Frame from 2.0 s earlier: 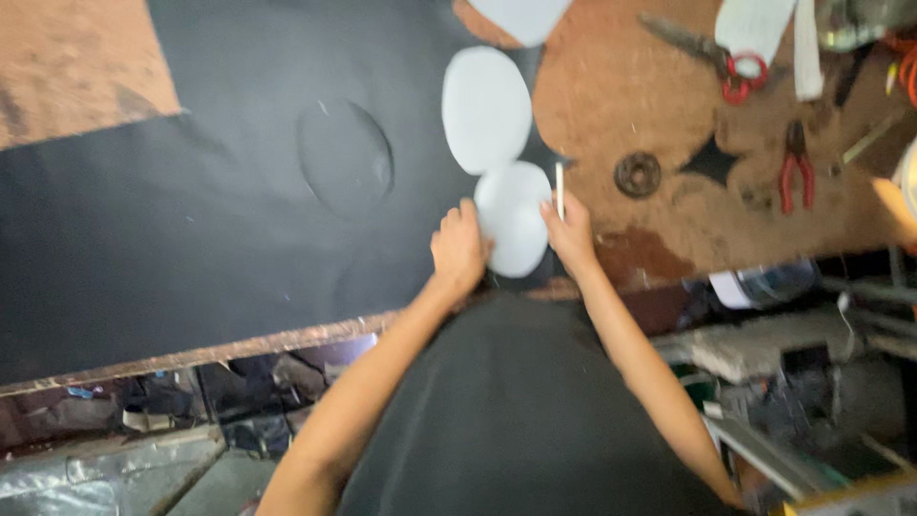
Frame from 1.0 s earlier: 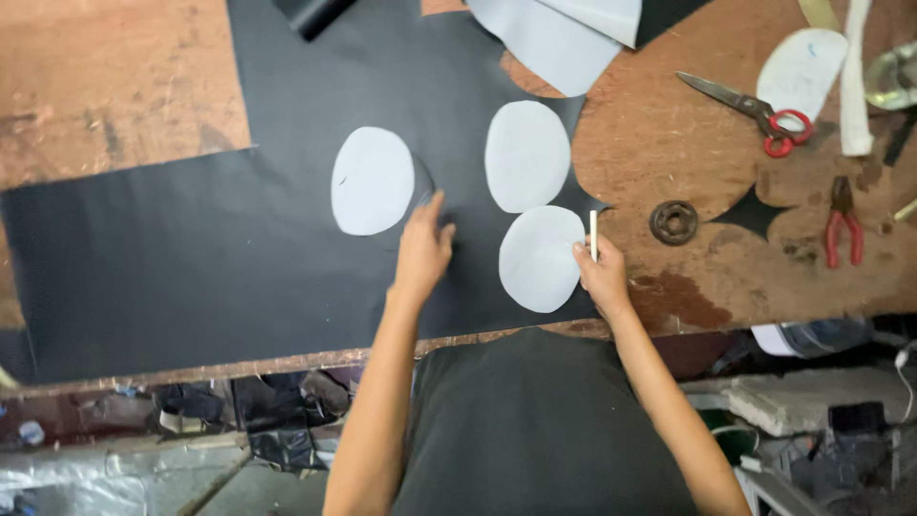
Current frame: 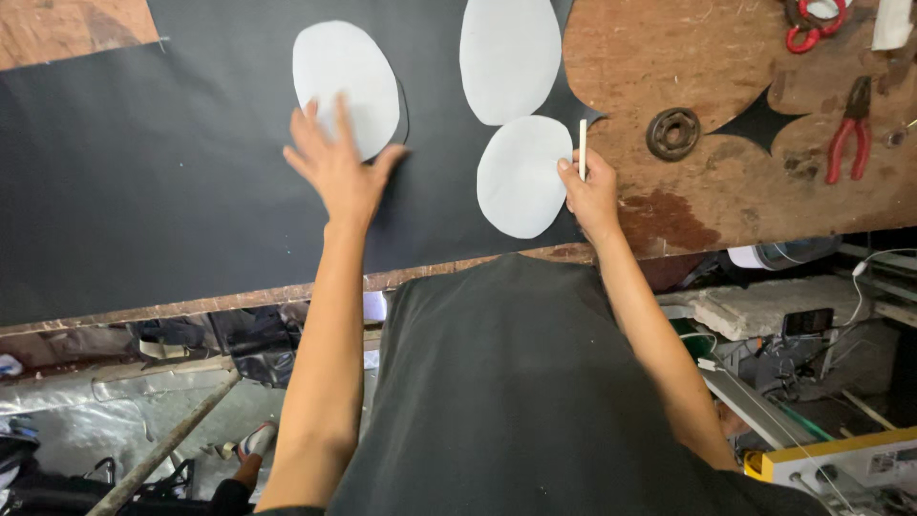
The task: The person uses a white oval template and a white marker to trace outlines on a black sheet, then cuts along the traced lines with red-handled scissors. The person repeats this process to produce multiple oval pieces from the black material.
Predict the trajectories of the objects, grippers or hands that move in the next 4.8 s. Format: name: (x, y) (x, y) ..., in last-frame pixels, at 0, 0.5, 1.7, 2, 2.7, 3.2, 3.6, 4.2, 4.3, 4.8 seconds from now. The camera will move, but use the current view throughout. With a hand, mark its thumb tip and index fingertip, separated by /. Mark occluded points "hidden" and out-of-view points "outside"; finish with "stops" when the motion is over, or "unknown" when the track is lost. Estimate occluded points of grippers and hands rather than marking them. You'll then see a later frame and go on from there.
white oval piece with black back and a pen mark: (345, 89) (348, 90) (356, 118) (366, 130) stops
small white oval template: (524, 176) (524, 177) (523, 178) (523, 178) (525, 180) (528, 180) (518, 185) (522, 199) stops
white marker: (583, 152) (582, 153) (580, 153) (581, 154) (581, 156) (586, 161) (572, 160) (571, 174) (598, 170) (578, 197)
left hand: (401, 152)/(339, 104) (408, 146)/(381, 116) (318, 135)/(314, 140) (330, 147)/(326, 153) (326, 138)/(322, 146) (416, 180)/(408, 158) (486, 214)/(482, 162) (496, 235)/(494, 183) stops
right hand: (559, 158)/(562, 161) (558, 159)/(563, 166) (558, 162)/(561, 165) (558, 163)/(561, 167) (559, 164)/(564, 170) (562, 172)/(572, 157) (552, 176)/(566, 151) (561, 187)/(568, 166) (583, 180)/(592, 160) (559, 212)/(569, 185)

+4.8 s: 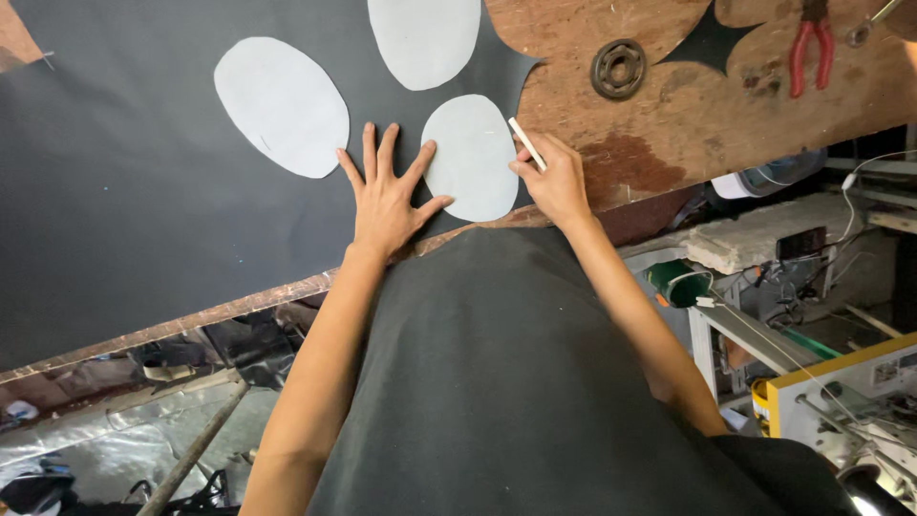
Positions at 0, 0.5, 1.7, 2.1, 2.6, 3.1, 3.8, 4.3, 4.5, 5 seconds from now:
white oval piece with black back and a pen mark: (282, 107) (282, 107) (282, 107) (282, 107) (282, 107) (282, 107) (282, 107) (282, 107) (283, 112) (338, 158)
white marker: (529, 146) (539, 143) (533, 144) (534, 140) (536, 135) (519, 148) (551, 116) (564, 125) (563, 127) (568, 137)
left hand: (453, 201)/(431, 145) (451, 201)/(431, 145) (447, 189)/(433, 141) (394, 45)/outside (429, 68)/(405, 9) (428, 77)/(402, 15) (395, 125)/(385, 91) (319, 192)/(308, 174) (305, 144)/(265, 107) (375, 192)/(355, 147)
right hand: (512, 166)/(517, 135) (519, 165)/(521, 136) (512, 172)/(516, 122) (517, 161)/(522, 134) (517, 160)/(518, 116) (504, 176)/(499, 126) (540, 125)/(531, 118) (557, 108)/(538, 113) (554, 110)/(536, 113) (563, 115)/(547, 115)

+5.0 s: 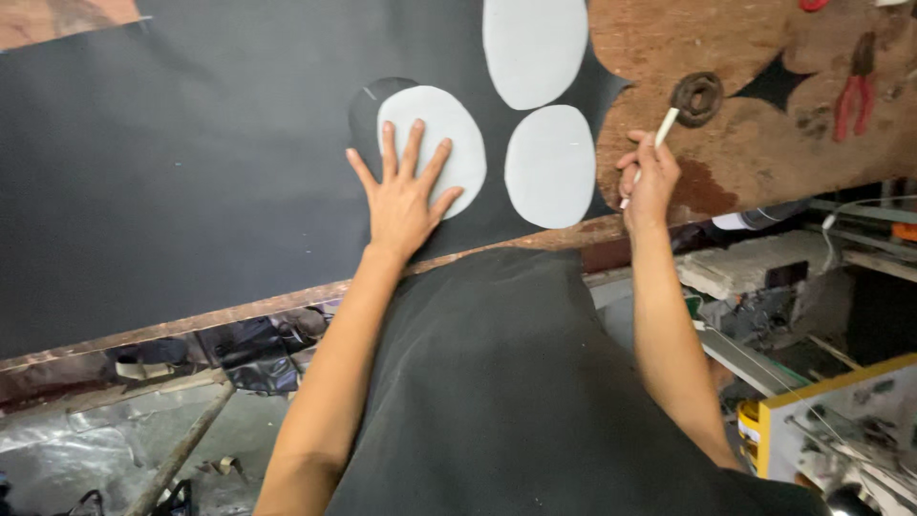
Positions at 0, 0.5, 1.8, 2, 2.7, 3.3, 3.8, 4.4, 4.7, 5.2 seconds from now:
white oval piece with black back and a pen mark: (431, 152) (388, 124) (399, 119) (399, 119) (399, 119) (405, 115) (397, 120) (400, 113) stops
white marker: (652, 153) (654, 161) (612, 172) (611, 173) (608, 174) (653, 151) stops
left hand: (460, 190)/(446, 143) (422, 160)/(397, 108) (544, 203)/(539, 148) (542, 201)/(541, 150) (544, 204)/(545, 157) (425, 128)/(402, 90) (386, 107)/(346, 66) (474, 102)/(466, 50) (545, 102)/(523, 36) (539, 98)/(521, 33)
right hand: (652, 132)/(631, 131) (658, 136)/(639, 134) (589, 197)/(604, 148) (586, 197)/(605, 147) (586, 195)/(604, 152) (636, 155)/(631, 139) stops

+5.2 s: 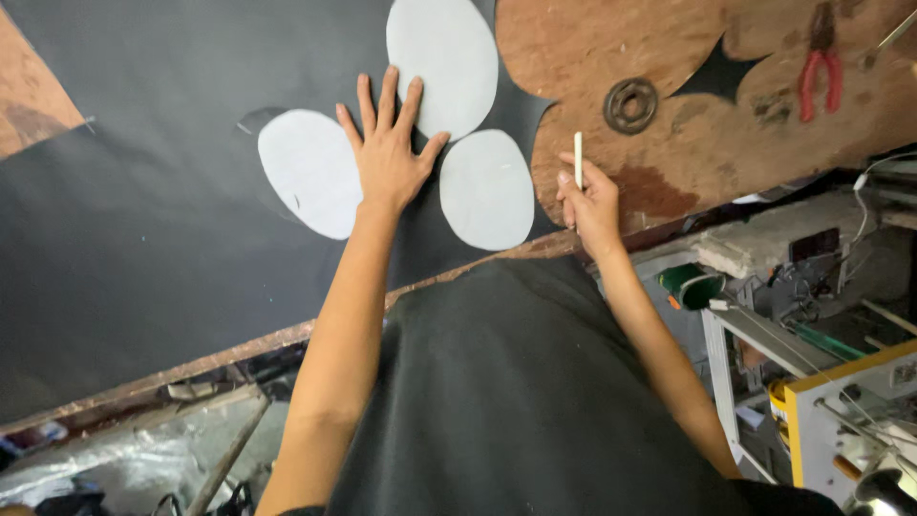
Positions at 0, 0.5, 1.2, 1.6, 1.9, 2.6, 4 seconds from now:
white marker: (579, 163) (579, 164) (577, 166) (637, 134) (644, 100) (499, 185) (607, 136)
round metal bearing: (630, 106) (630, 106) (630, 106) (630, 106) (628, 108) (495, 194) (497, 187)
left hand: (448, 137)/(417, 79) (452, 148)/(409, 78) (454, 174)/(421, 88) (450, 172)/(421, 89) (455, 174)/(426, 85) (458, 172)/(428, 81) (469, 238)/(449, 170)
right hand: (561, 176)/(559, 155) (563, 175)/(561, 155) (558, 180)/(561, 156) (604, 161)/(632, 123) (601, 137)/(650, 82) (495, 227)/(499, 166) (591, 149)/(611, 153)

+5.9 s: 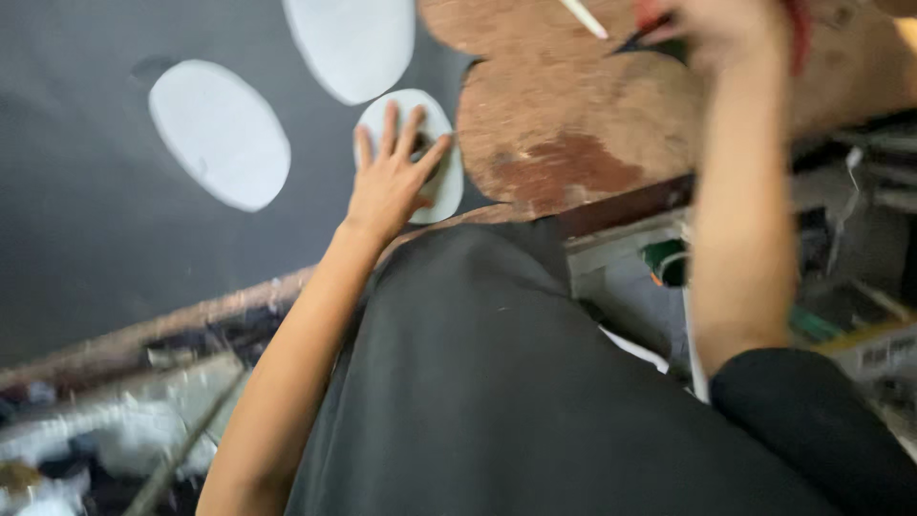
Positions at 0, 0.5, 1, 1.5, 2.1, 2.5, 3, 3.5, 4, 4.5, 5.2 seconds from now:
red-handled scissors: (648, 20) (470, 186) (423, 266) (378, 272) (376, 264) (377, 263) (389, 269) (401, 283) (410, 274) (414, 277) (423, 276)
left hand: (421, 204)/(448, 137) (424, 206)/(457, 166) (422, 202)/(464, 176) (415, 199)/(460, 172) (421, 202)/(461, 171) (423, 203)/(461, 171) (420, 200)/(458, 170) (418, 199)/(457, 171) (417, 199)/(456, 171) (418, 199)/(457, 172) (416, 194)/(439, 170)
right hand: (625, 44)/(627, 11) (457, 230)/(455, 220) (393, 299)/(392, 293) (343, 308)/(345, 298) (340, 296)/(344, 287) (343, 292)/(344, 282) (357, 303)/(359, 297) (371, 327)/(376, 313) (385, 320)/(390, 304) (397, 318)/(396, 310) (410, 330)/(411, 315)

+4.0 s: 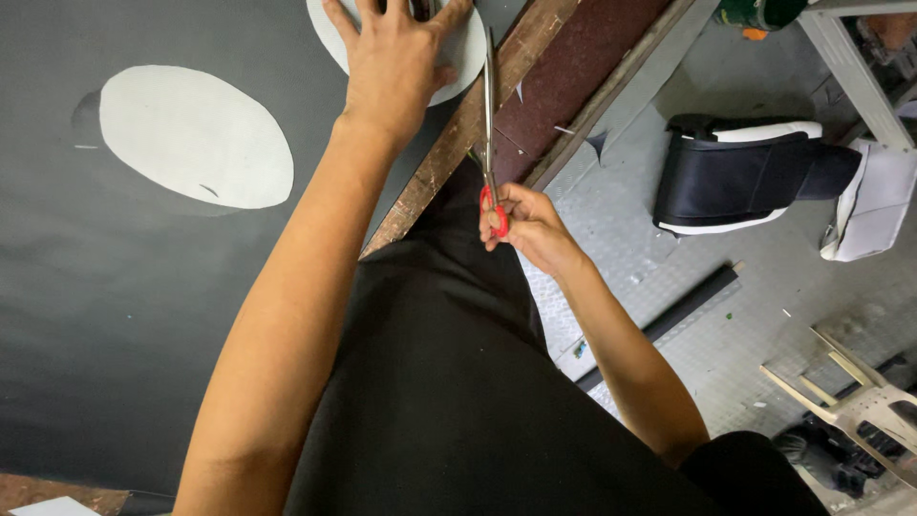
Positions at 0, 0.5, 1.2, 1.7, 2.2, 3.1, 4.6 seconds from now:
red-handled scissors: (489, 161) (494, 160) (504, 151) (506, 146) (510, 133) (524, 111) (549, 62)
left hand: (444, 72)/outside (445, 70)/outside (438, 69)/(445, 17) (436, 78)/outside (447, 78)/outside (447, 79)/outside (458, 74)/outside
right hand: (494, 225)/(488, 208) (506, 214)/(499, 208) (527, 216)/(517, 201) (530, 206)/(528, 196) (542, 194)/(527, 188) (564, 170)/(547, 164) (594, 116)/(581, 106)

